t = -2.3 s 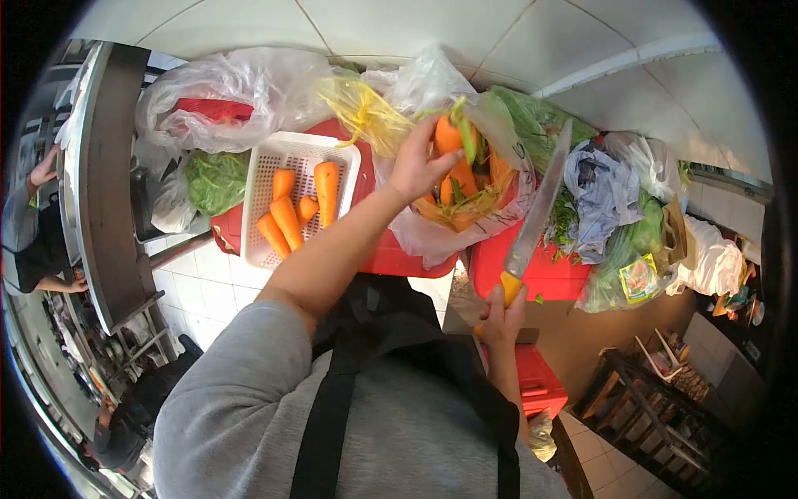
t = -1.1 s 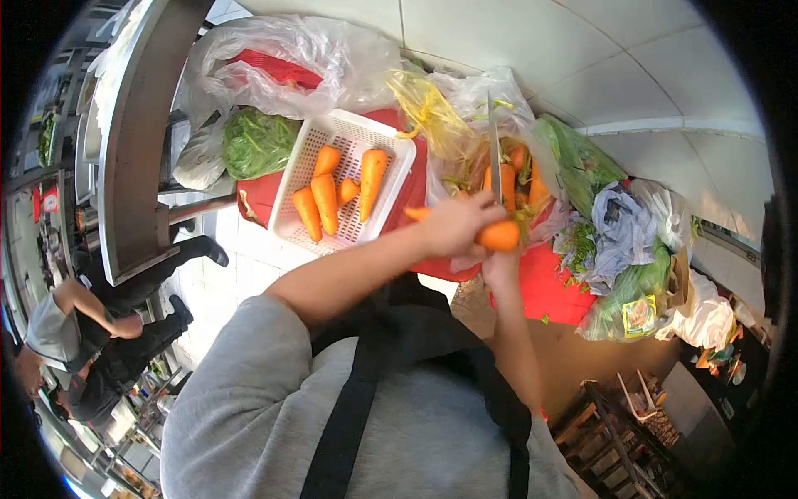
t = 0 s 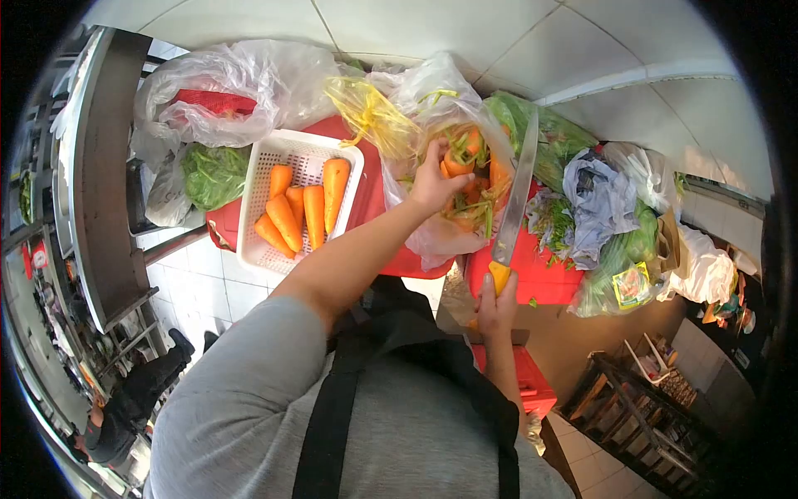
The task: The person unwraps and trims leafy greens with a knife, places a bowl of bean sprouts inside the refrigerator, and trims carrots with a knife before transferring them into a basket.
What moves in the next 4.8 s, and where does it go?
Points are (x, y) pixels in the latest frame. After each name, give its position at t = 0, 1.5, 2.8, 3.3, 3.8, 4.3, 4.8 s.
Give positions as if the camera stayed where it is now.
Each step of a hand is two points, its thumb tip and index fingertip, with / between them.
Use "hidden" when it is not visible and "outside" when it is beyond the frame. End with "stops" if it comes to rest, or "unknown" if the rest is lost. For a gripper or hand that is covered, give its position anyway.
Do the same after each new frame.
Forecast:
yellow-handled knife: (512, 218) (444, 141) (520, 234) (518, 232) (484, 220) (463, 196) (485, 205)
carrot: (456, 163) (462, 215) (289, 161) stops
carrot: hidden hidden (458, 177) (458, 164) (443, 154) (443, 195) (284, 194)
left hand: (472, 173)/(450, 142) (434, 230)/(440, 189) (453, 213)/(434, 198) (470, 177)/(435, 155) (442, 176)/(437, 139) (435, 215)/(447, 180) (345, 191)/(325, 167)
right hand: (487, 276)/(497, 270) (452, 222)/(455, 214) (496, 284)/(505, 279) (495, 286)/(501, 283) (475, 276)/(488, 267) (456, 251)/(468, 240) (470, 257)/(481, 252)

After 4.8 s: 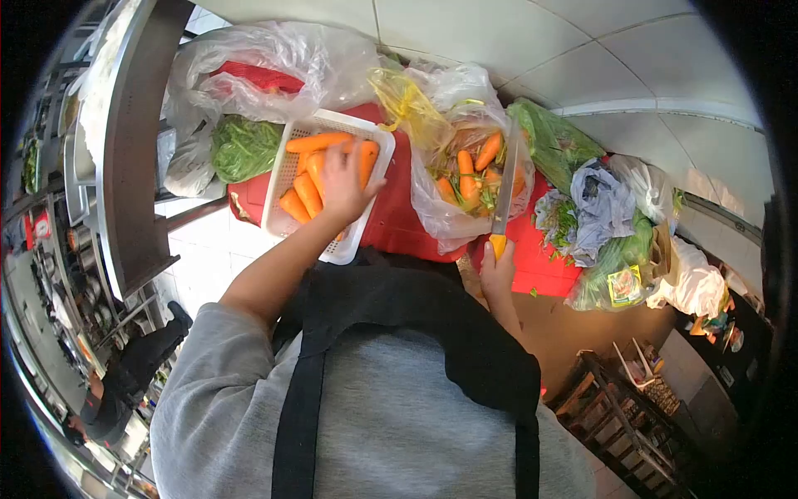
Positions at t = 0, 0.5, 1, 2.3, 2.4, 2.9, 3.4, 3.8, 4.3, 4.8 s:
yellow-handled knife: (504, 200) (519, 203) (522, 201) (472, 197) (469, 197) (448, 141) (511, 216) (517, 242) (515, 232) (472, 211)
carrot: hidden hidden (449, 188) (437, 158) (435, 157) (450, 187) (311, 225) stops
carrot: hidden hidden hidden hidden hidden hidden hidden (474, 193) (469, 192) (440, 173)
left hand: (382, 175)/(367, 151) (443, 194)/(446, 189) (460, 161)/(448, 141) (448, 174)/(443, 145) (445, 174)/(440, 146) (447, 203)/(445, 168) (460, 204)/(464, 189) (468, 183)/(483, 173) (451, 193)/(460, 175) (431, 192)/(427, 163)
right hand: (488, 244)/(497, 240) (499, 256)/(508, 253) (500, 249)/(506, 247) (470, 248)/(483, 239) (468, 249)/(482, 239) (452, 208)/(467, 197) (488, 258)/(498, 252) (492, 284)/(502, 278) (491, 278)/(502, 271) (469, 261)/(482, 249)

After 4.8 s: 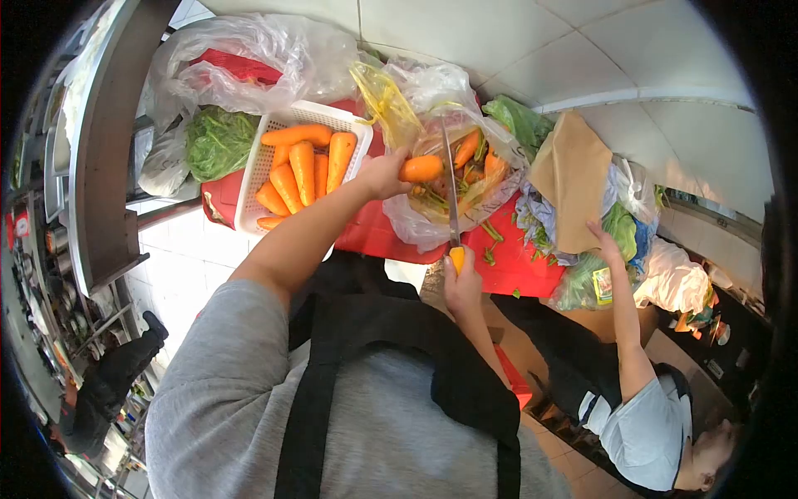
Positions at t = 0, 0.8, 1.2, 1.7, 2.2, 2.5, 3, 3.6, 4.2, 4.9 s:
yellow-handled knife: (453, 206) (477, 200) (495, 224) (494, 228) (495, 228) (501, 228) (478, 215) (465, 220) (455, 224) (461, 223)
carrot: (419, 168) (314, 164) (337, 177) stops
carrot: (468, 147) (468, 147) (468, 147) (472, 147) (468, 152) (448, 162) (425, 161) (406, 180) (408, 159) (411, 174)
left hand: (409, 188)/(406, 159) (335, 182)/(302, 154) (456, 165)/(453, 163) (474, 158)/(467, 154) (478, 161)/(464, 164) (454, 170)/(448, 170) (428, 176)/(413, 168) (404, 197)/(395, 197) (403, 186)/(403, 171) (406, 195)/(401, 169)
right hand: (450, 258)/(463, 245) (464, 250)/(475, 242) (475, 265)/(488, 257) (473, 273)/(481, 267) (474, 271)/(480, 265) (482, 270)/(490, 263) (472, 267)/(485, 253) (461, 274)/(472, 260) (462, 275)/(469, 263) (467, 270)/(472, 261)

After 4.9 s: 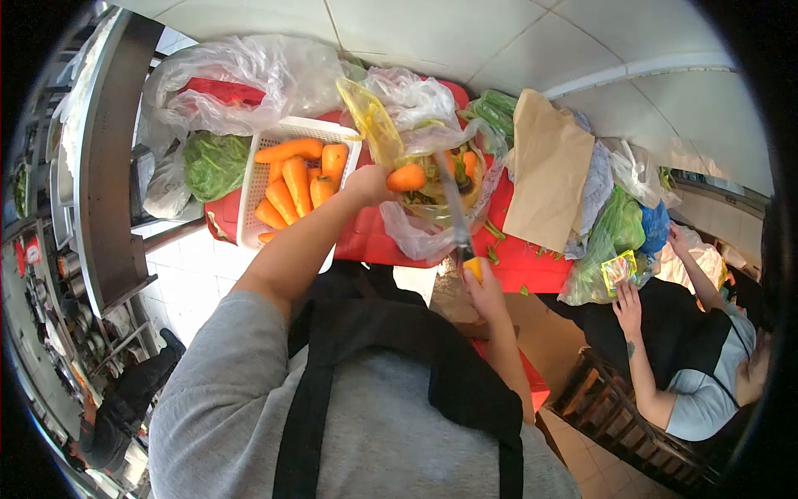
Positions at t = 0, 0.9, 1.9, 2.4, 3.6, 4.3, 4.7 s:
yellow-handled knife: (458, 225) (439, 185) (509, 237) (493, 232) (474, 186) (442, 190) (440, 153)
carrot: (404, 178) (413, 188) (292, 233) stops
carrot: hidden hidden hidden hidden (438, 161) (423, 175) (432, 205)
left hand: (399, 200)/(393, 175) (407, 214)/(409, 183) (471, 174)/(461, 167) (453, 154)/(456, 135) (437, 180)/(433, 146) (408, 195)/(407, 168) (422, 227)/(419, 186)
right hand: (466, 272)/(472, 262) (442, 240)/(452, 225) (484, 284)/(489, 279) (473, 281)/(481, 274) (460, 247)/(478, 227) (441, 242)/(453, 227) (434, 231)/(447, 215)

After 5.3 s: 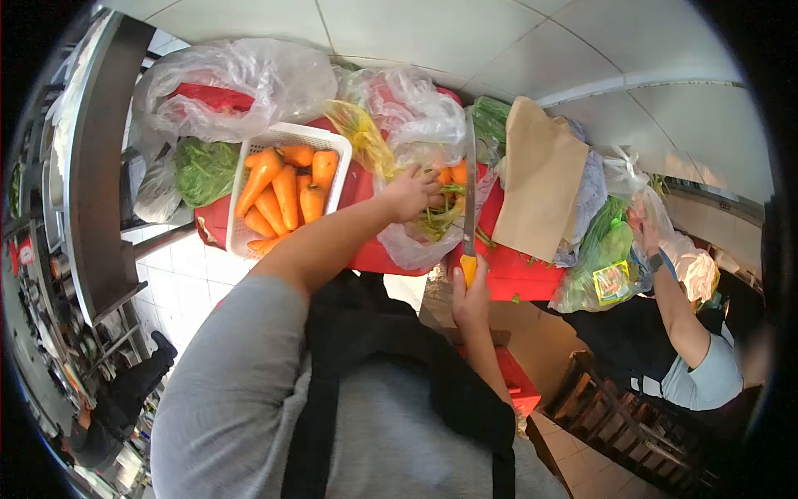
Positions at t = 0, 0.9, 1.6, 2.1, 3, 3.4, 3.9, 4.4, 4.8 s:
yellow-handled knife: (470, 212) (468, 243) (460, 239) (425, 231) (426, 186) (472, 227) (482, 251) (460, 251) (465, 258)
clear and yellow plastic bag: (426, 200) (430, 202) (416, 182) stops
carrot: (444, 176) (444, 176) (394, 189) (388, 196) (410, 242) hidden hidden hidden hidden
carrot: (460, 175) (460, 175) (460, 175) (460, 175) (460, 175) (460, 175) (464, 183) (401, 165) (352, 166)
left hand: (423, 201)/(430, 192) (425, 160)/(440, 153) (386, 205)/(379, 179) (382, 211)/(381, 184) (413, 254)/(414, 214) (365, 196)/(354, 179) (470, 176)/(451, 160) (429, 150)/(421, 133) (375, 180)/(375, 162)
right hand: (459, 271)/(475, 254) (458, 295)/(468, 284) (453, 296)/(467, 279) (435, 290)/(447, 268) (430, 257)/(443, 239) (457, 277)/(472, 266) (457, 301)/(469, 293) (459, 304)/(472, 286) (472, 304)/(480, 293)

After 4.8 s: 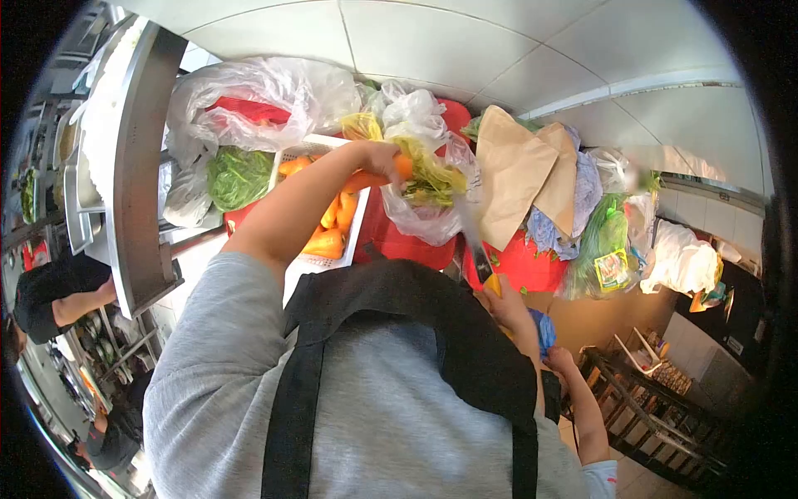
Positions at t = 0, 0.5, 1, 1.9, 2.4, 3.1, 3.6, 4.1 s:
yellow-handled knife: (478, 249) (411, 193) (464, 237) (505, 275) (489, 270) (453, 259) (435, 263) (431, 234)
clear and yellow plastic bag: (426, 181) (426, 181) (426, 181) (426, 181) (409, 177) (410, 138) (417, 143) (423, 141)
carrot: (380, 172) (397, 172) (445, 216) (348, 211) hidden hidden hidden hidden
left hand: (400, 184)/(398, 169) (390, 191)/(389, 167) (428, 227)/(433, 198) (358, 238)/(371, 213) (413, 243)/(425, 223) (409, 121)/(390, 89) (412, 141)/(402, 89) (409, 127)/(391, 100)
right hand: (485, 288)/(492, 279) (439, 239)/(449, 221) (423, 222)/(430, 204) (560, 362)/(572, 359) (477, 282)/(491, 268) (469, 305)/(486, 291) (443, 292)/(455, 276) (520, 193)/(544, 199)

